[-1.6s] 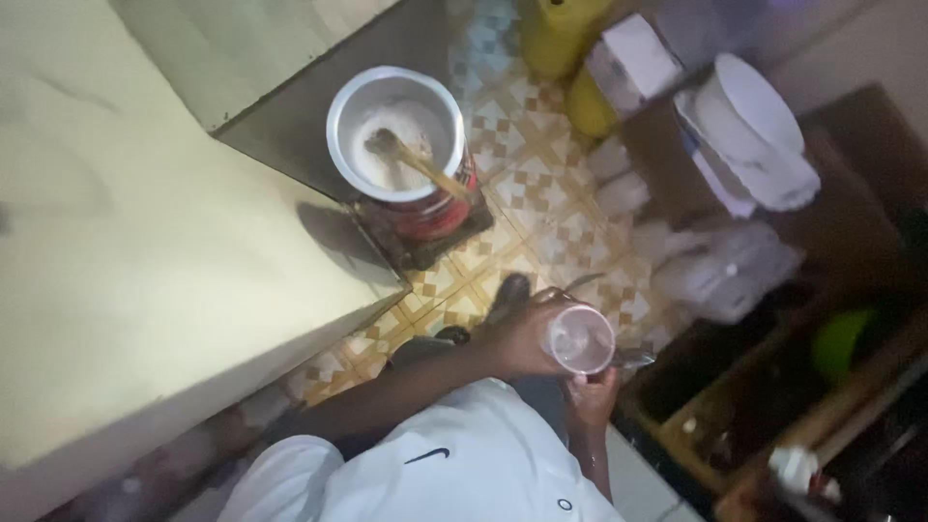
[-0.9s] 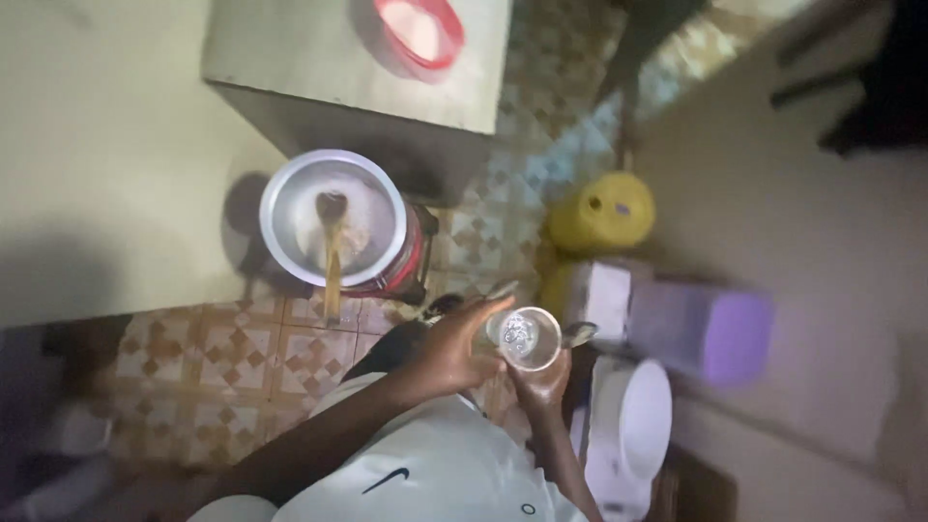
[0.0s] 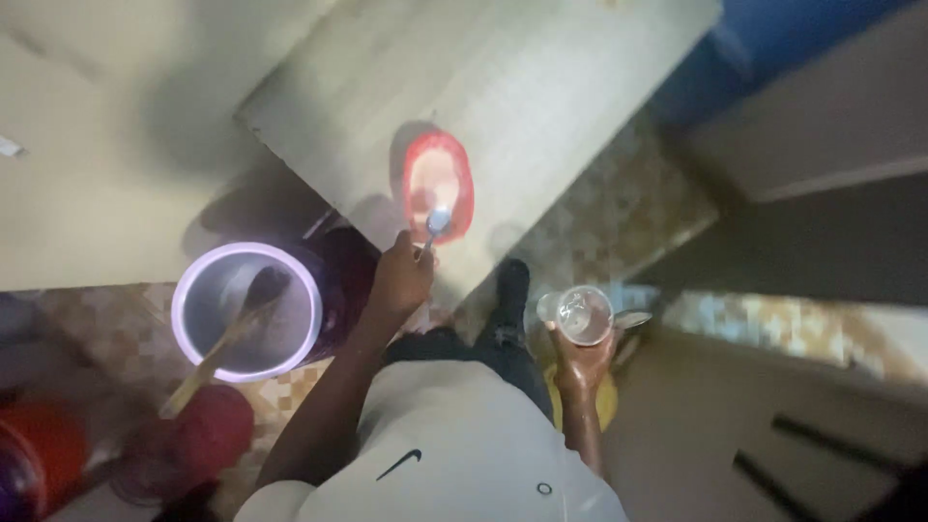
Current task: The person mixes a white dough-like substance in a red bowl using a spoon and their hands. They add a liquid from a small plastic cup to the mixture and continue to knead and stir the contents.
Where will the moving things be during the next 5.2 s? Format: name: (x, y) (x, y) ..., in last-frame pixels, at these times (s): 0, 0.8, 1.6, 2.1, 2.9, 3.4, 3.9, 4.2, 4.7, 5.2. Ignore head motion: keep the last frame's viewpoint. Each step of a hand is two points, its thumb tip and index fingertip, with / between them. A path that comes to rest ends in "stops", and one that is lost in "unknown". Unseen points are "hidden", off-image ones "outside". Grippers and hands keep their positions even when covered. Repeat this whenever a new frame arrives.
clear plastic cup: (580, 315) (532, 149) (517, 155) stops
wooden cooking spoon: (225, 342) (225, 342) (225, 342) (225, 342) (225, 342) (225, 342) (225, 342) (225, 342) (234, 338) (260, 310)
small metal spoon: (432, 233) (435, 233) (451, 236) (465, 175) (492, 63) (438, 47) stops
large metal spoon: (618, 322) (556, 119) (541, 134) (594, 138) (626, 91) (640, 111) (485, 261) (412, 406) outside (356, 510)
left hand: (427, 252)/(418, 248) (435, 243)/(421, 253) (454, 261)/(454, 272) (514, 158)/(512, 164) (483, 71)/(490, 92) (398, 68)/(377, 20) (519, 260)/(518, 252) (404, 399)/(409, 377) outside/(363, 520) (350, 502)/(352, 481)
right hand: (548, 332)/(596, 314) (519, 183)/(537, 127) (495, 184)/(516, 126) (559, 169)/(574, 133) (620, 109)/(610, 110) (635, 133)/(627, 137) (520, 268)/(488, 255) (420, 374)/(403, 375) (197, 419)/(174, 408) (233, 324)/(239, 318)

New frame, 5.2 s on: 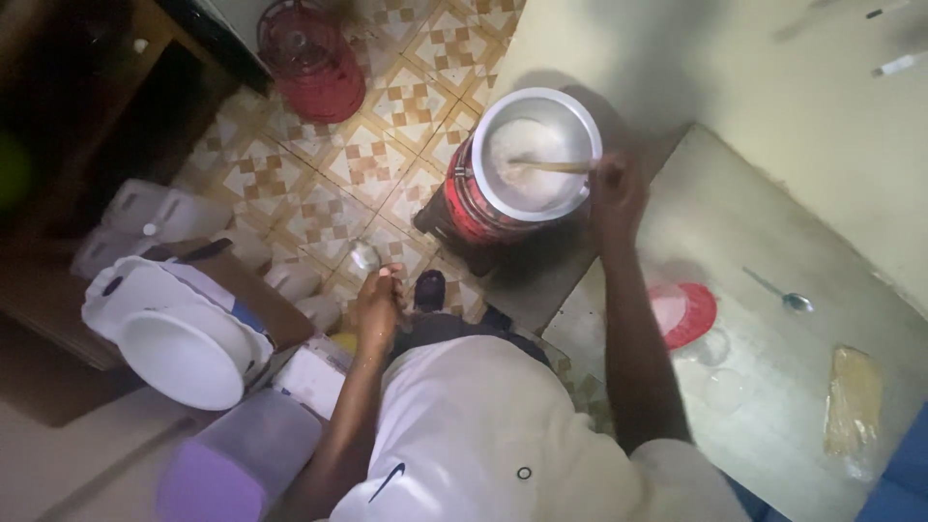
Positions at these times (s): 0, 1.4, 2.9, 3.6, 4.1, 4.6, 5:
wooden cooking spoon: (563, 167) (554, 175) (624, 181) (755, 194) (755, 206) stops
large metal spoon: (377, 277) (413, 302) (397, 289) (442, 317) (615, 343) (686, 398) (786, 413)
left hand: (385, 271)/(402, 268) (413, 300)/(432, 301) (396, 290)/(416, 296) (444, 318)/(459, 318) (626, 352)/(630, 349) (678, 403)/(682, 396) (647, 337)/(636, 313)
right hand: (597, 164)/(602, 169) (589, 196)/(598, 188) (659, 209)/(662, 212) (789, 241)/(790, 252) (821, 377)/(782, 390) (700, 436)/(685, 425) (808, 432)/(801, 417)

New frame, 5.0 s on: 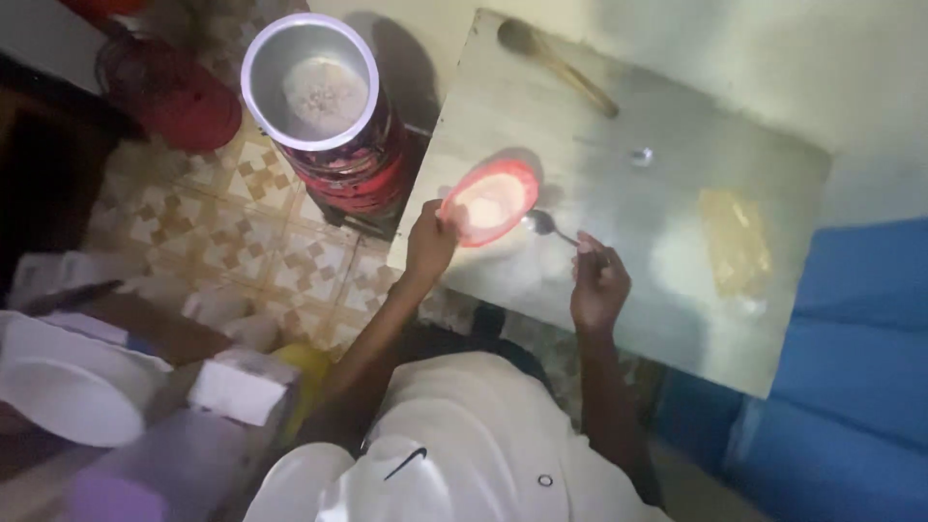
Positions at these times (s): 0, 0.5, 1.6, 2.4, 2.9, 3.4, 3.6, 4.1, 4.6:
clear plastic cup: (551, 255) (551, 255) (539, 283) (450, 236) (442, 235) (428, 230) (427, 233) (447, 232) (446, 233)
red oval bowl: (489, 202) (489, 217) (477, 224) stops
large metal spoon: (566, 238) (607, 235) (637, 280) (494, 243) (491, 229) (495, 232) (499, 217) (484, 252) (490, 252)
left hand: (451, 220)/(441, 202) (444, 248)/(445, 227) (552, 309)/(538, 262) (453, 262)/(442, 215) (445, 257)/(433, 212) (443, 250)/(424, 215) (442, 252)/(422, 213) (442, 249)/(440, 210) (442, 254)/(439, 212)
right hand: (586, 248)/(583, 239) (655, 254)/(623, 251) (675, 310)/(660, 296) (508, 245)/(502, 243) (511, 228)/(501, 232) (508, 222)/(506, 231) (506, 210)/(504, 211) (496, 244)/(489, 254) (500, 250)/(493, 251)

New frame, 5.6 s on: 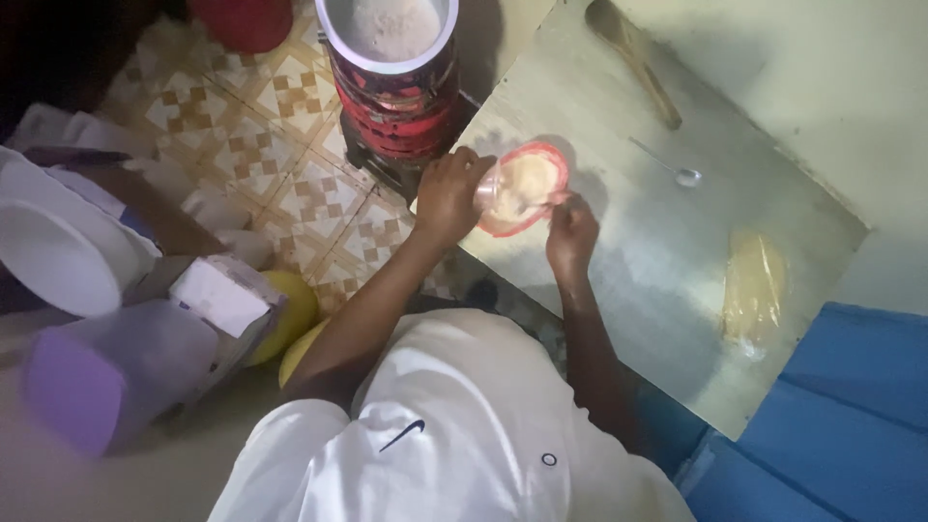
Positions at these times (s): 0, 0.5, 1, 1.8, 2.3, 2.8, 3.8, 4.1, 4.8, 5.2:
clear plastic cup: (487, 186) (476, 142) (503, 134) (543, 127) stops
red oval bowl: (522, 188) (522, 188) (522, 188) (561, 221) (557, 231) (570, 232) (566, 233) stops
large metal spoon: (539, 203) (549, 201) (564, 201) (556, 241) (601, 241) (573, 258) (593, 245) (540, 258) (563, 259) (576, 267)
left hand: (478, 203)/(491, 165) (502, 171)/(475, 121) (515, 163)/(488, 115) (514, 207)/(520, 195) (505, 234)/(506, 220) (553, 268)/(543, 192) (547, 255)/(547, 205) (555, 257)/(552, 208) (539, 274)/(524, 197) (544, 175)/(518, 103)
right hand: (561, 199)/(550, 207) (573, 203)/(562, 202) (570, 201)/(566, 205) (565, 246)/(554, 249) (615, 244)/(602, 249) (567, 271)/(565, 289) (606, 265)/(608, 283) (545, 261)/(550, 285) (578, 274)/(575, 298) (598, 280)/(590, 299)

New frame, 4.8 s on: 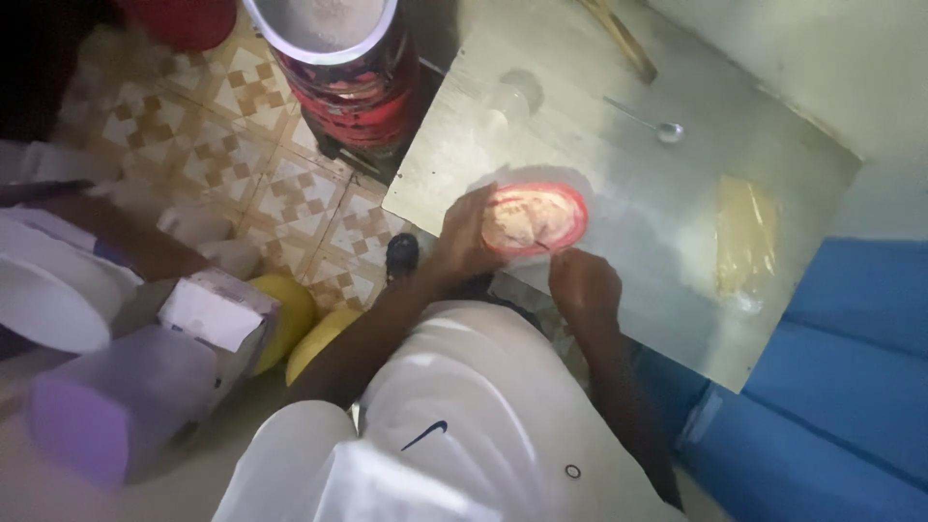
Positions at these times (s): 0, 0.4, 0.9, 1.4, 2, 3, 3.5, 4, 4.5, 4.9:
clear plastic cup: (508, 103) (508, 103) (544, 176) (545, 184) (519, 123) stops
large metal spoon: (544, 245) (558, 252) (570, 253) (574, 254) (558, 244) (576, 224) (559, 231) (574, 244) (540, 250) (552, 218)
left hand: (520, 265)/(495, 185) (514, 158)/(476, 84) (542, 191)/(568, 153) (544, 192)/(582, 175) (532, 153)/(515, 104) (523, 239)/(509, 187) (528, 240)/(519, 190) (524, 245)/(529, 208) (529, 239)/(528, 195) (517, 251)/(515, 191)
right hand: (560, 259)/(560, 283) (581, 264)/(576, 283) (586, 265)/(584, 275) (585, 266)/(584, 275) (562, 252)/(566, 265) (589, 236)/(585, 253) (574, 237)/(577, 256) (596, 244)/(593, 262) (542, 266)/(549, 276) (567, 226)/(572, 240)

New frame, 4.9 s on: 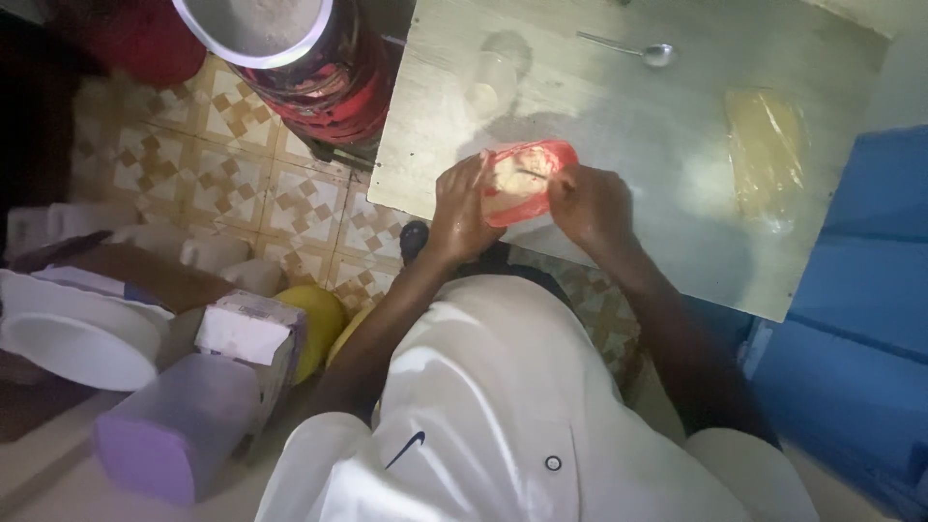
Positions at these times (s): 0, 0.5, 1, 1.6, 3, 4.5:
red oval bowl: (526, 181) (524, 171) (516, 181) (515, 178) (493, 200) (486, 189)
large metal spoon: (538, 175) (506, 203) (521, 217) (499, 234) (547, 200) (519, 187)
left hand: (508, 218)/(492, 155) (509, 207)/(492, 157) (513, 222)/(482, 165) (502, 216)/(476, 160) (486, 227)/(471, 166) (481, 219)/(462, 170)
right hand: (555, 182)/(564, 195) (514, 213)/(528, 225) (517, 239)/(536, 244) (508, 240)/(521, 249) (571, 202)/(567, 214) (526, 190)/(533, 199)

